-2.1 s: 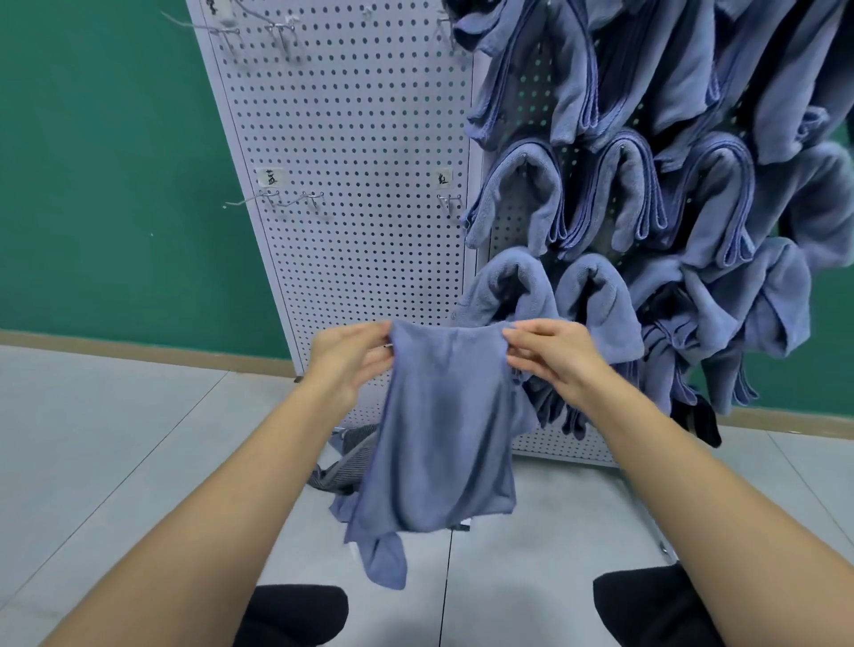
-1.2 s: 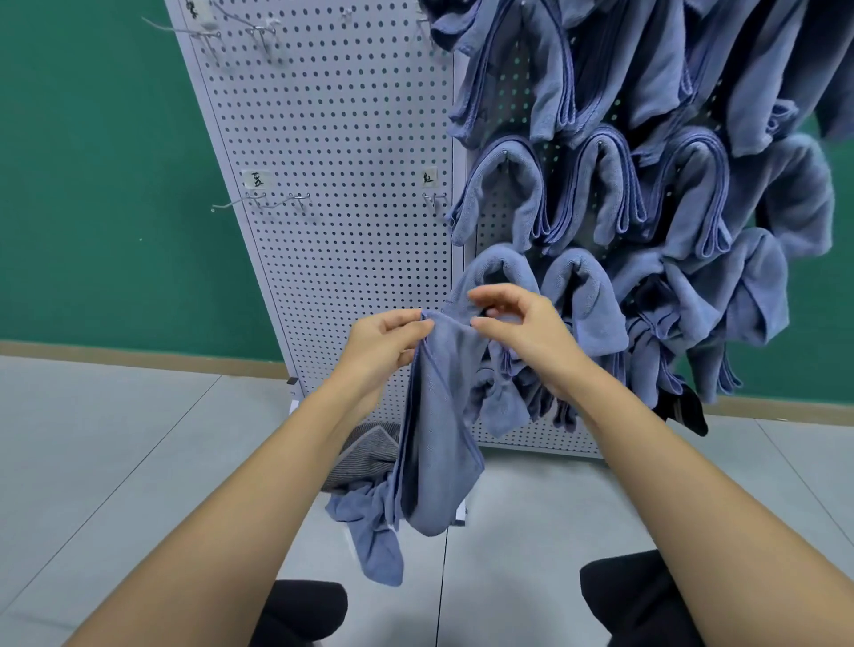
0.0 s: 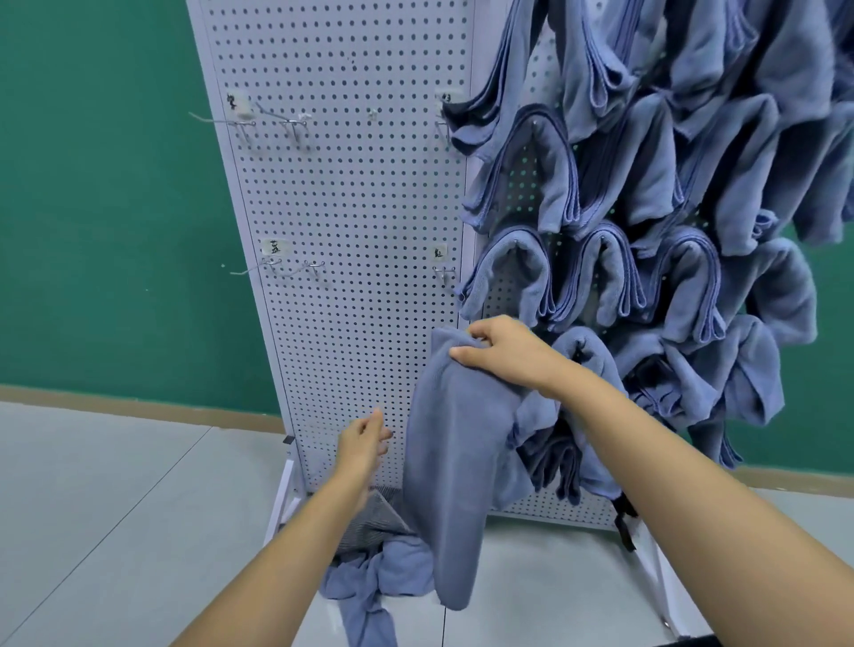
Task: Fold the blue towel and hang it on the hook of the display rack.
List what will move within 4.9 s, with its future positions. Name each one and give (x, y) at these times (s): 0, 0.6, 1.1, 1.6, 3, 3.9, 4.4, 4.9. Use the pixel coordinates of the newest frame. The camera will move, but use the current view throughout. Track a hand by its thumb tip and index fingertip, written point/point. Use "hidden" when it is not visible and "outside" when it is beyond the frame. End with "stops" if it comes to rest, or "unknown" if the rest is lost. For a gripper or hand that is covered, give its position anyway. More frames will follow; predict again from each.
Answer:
blue towel: (456, 460) (522, 337) (510, 262) (489, 291) (346, 292) (409, 186) (420, 237) (450, 334)
left hand: (382, 410)/(388, 420) (417, 417)/(437, 425) (307, 326)/(323, 307) (358, 374)/(350, 383) (371, 313)/(374, 333) (415, 242)/(435, 238) (439, 304)/(431, 263) (360, 389)/(363, 388)
right hand: (451, 350)/(491, 351) (568, 250)/(569, 280) (604, 300)/(588, 291) (566, 260)/(555, 251) (397, 361)/(401, 311) (475, 248)/(465, 225) (445, 306)/(460, 267) (422, 401)/(418, 385)

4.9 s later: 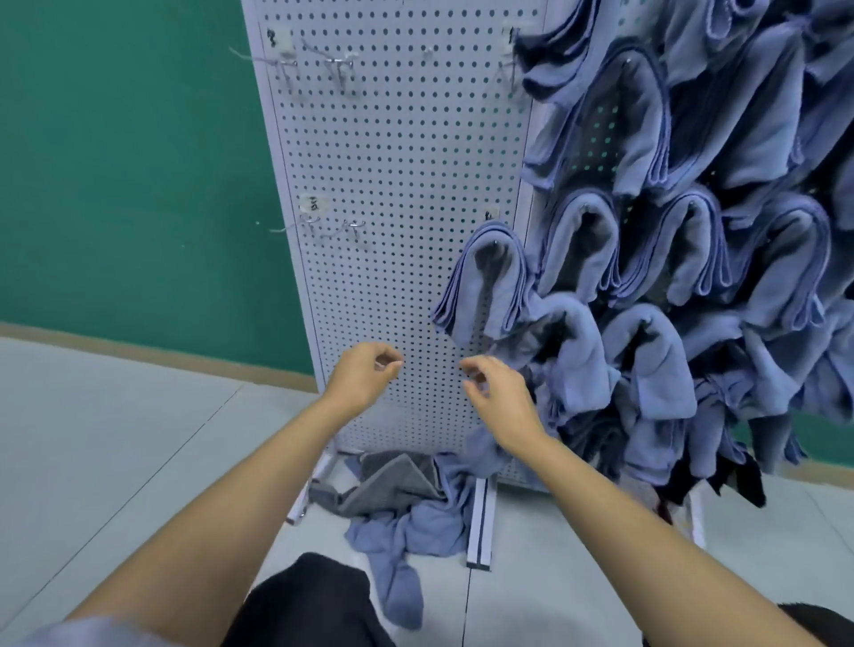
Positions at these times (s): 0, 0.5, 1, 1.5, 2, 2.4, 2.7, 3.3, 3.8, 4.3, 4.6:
blue towel with Yoga Fitness print: (414, 534) (414, 534) (413, 543) (415, 524) (448, 423) (490, 432) (500, 505) (475, 480) (510, 486) (515, 468) (519, 484)
left hand: (400, 362)/(402, 362) (342, 494)/(349, 497) (377, 547)/(383, 527) (398, 518)/(380, 522) (438, 350)/(437, 369) (498, 413)/(482, 412) (467, 379)/(477, 391) (462, 434)/(451, 436) (424, 406)/(419, 404) (410, 430)/(395, 421) (404, 383)/(403, 375)
right hand: (465, 379)/(461, 361) (422, 508)/(412, 507) (391, 560)/(401, 556) (424, 519)/(425, 526) (453, 382)/(453, 378) (513, 305)/(495, 317) (503, 398)/(511, 425) (569, 367)/(567, 386) (622, 370)/(606, 374) (632, 382)/(629, 392) (641, 372)/(632, 381)

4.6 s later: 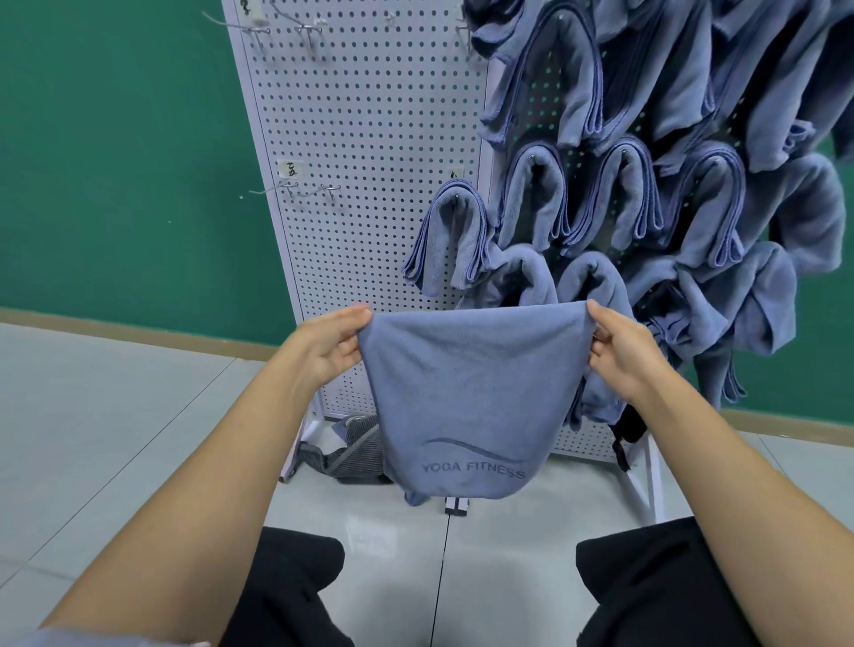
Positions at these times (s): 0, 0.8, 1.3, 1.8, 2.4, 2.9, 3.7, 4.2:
blue towel with Yoga Fitness print: (474, 398) (490, 334) (464, 362) (448, 407) (460, 421) (452, 392) (452, 419) (464, 408)
left hand: (374, 317)/(372, 310) (379, 257)/(382, 227) (351, 286)/(343, 303) (369, 328)/(371, 334) (453, 326)/(457, 333) (448, 328)/(461, 330) (452, 348)/(442, 359) (459, 353)/(465, 339)
right hand: (584, 301)/(576, 310) (620, 253)/(622, 231) (593, 302)/(593, 310) (527, 324)/(534, 332) (463, 338)/(449, 334) (472, 363)/(473, 319) (472, 355)/(480, 354) (478, 323)/(475, 334)

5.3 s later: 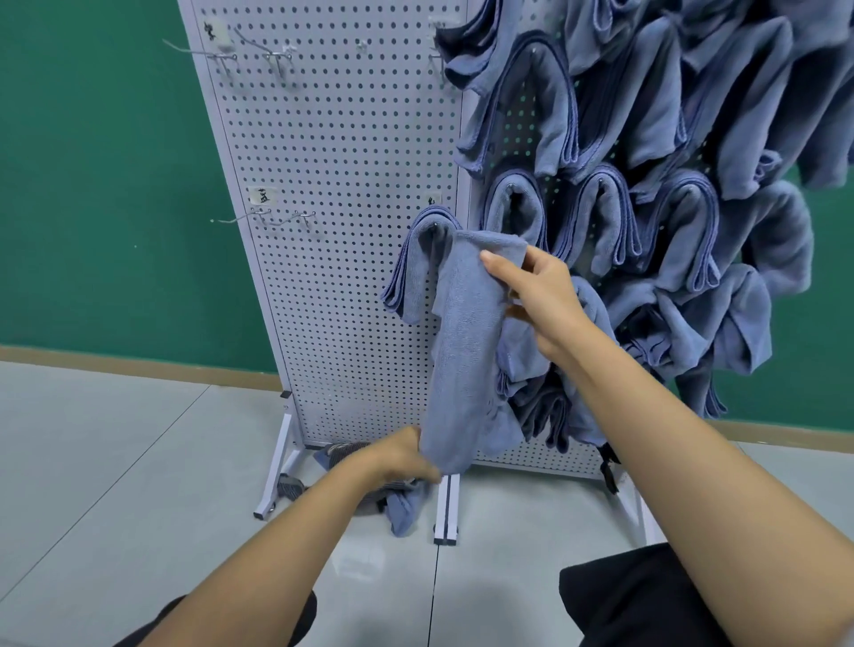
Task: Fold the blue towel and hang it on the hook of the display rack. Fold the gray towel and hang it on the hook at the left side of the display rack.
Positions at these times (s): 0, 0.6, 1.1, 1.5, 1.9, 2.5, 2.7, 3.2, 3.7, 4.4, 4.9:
blue towel with Yoga Fitness print: (467, 350) (424, 315) (376, 334) (329, 285) (268, 212) (298, 240) (297, 243) stops
gray striped towel: (340, 478) (340, 478) (340, 478) (340, 478) (340, 478) (340, 478) (340, 478) (340, 478) (362, 469) (345, 417) (386, 387)
left hand: (440, 482)/(441, 465) (438, 379)/(398, 357) (346, 302)/(344, 295) (310, 283)/(298, 273) (234, 213)/(234, 203) (283, 247)/(277, 223) (279, 254)/(264, 236) (284, 461)/(287, 464) (341, 489)/(335, 477) (339, 389)/(337, 384) (336, 379)/(289, 372)
right hand: (484, 252)/(482, 254) (427, 263)/(451, 268) (419, 307)/(433, 286) (356, 277)/(355, 261) (295, 194)/(291, 186) (300, 263)/(305, 209) (302, 272)/(320, 222) (373, 469)/(373, 466) (385, 482)/(388, 463) (359, 379)/(361, 382) (469, 281)/(467, 285)

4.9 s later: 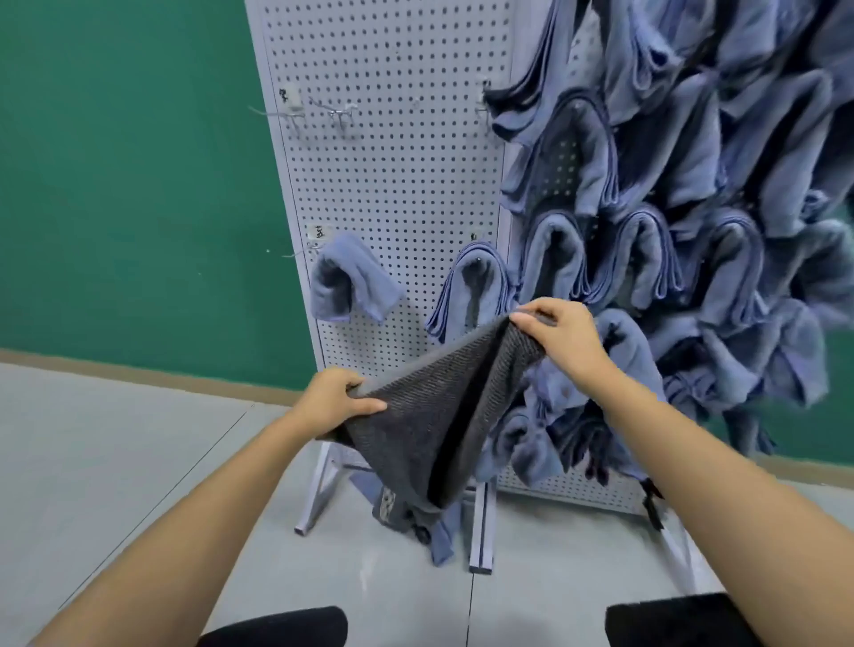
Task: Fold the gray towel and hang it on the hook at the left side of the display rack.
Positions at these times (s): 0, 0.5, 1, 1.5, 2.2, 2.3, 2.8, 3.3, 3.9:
gray striped towel: (434, 414) (468, 487) (480, 513) (483, 478) (495, 527) (498, 520) (481, 502) (516, 457) (497, 433)
left hand: (386, 404)/(346, 397) (395, 392)/(368, 395) (455, 408)/(456, 396) (485, 334)/(495, 331) (488, 452)/(475, 450) (475, 441)/(466, 451) (405, 382)/(395, 387) (350, 358)/(351, 370) (354, 328)/(365, 318)
right hand: (514, 315)/(511, 318) (578, 348)/(577, 350) (533, 395)/(530, 393) (492, 471)/(491, 421) (485, 399)/(477, 401) (495, 393)/(482, 403) (604, 324)/(623, 359) (645, 297)/(638, 325) (651, 306)/(635, 306)

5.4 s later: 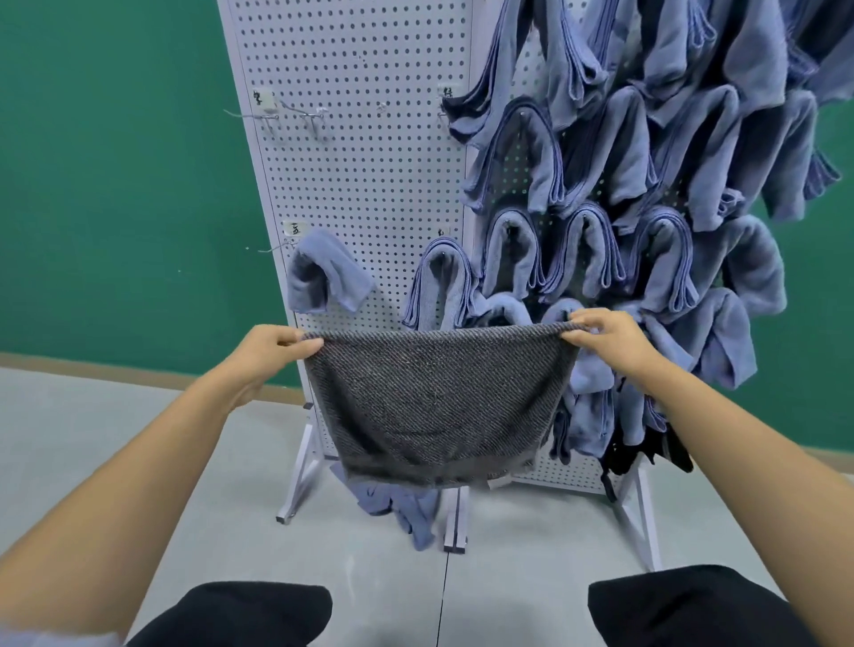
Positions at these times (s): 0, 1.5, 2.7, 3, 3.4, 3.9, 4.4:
gray striped towel: (438, 404) (447, 456) (437, 357) (440, 375) (429, 363) (483, 417) (444, 350)
left hand: (320, 341)/(315, 358) (433, 364)/(443, 369) (388, 452)/(387, 481) (376, 460)/(410, 494) (408, 497)/(426, 491) (364, 403)/(396, 426) (323, 360)/(335, 340)
right hand: (564, 334)/(568, 347) (457, 375)/(457, 347) (440, 235)/(460, 256) (451, 251)/(473, 276) (423, 252)/(433, 273) (561, 318)/(558, 343) (574, 355)/(553, 347)

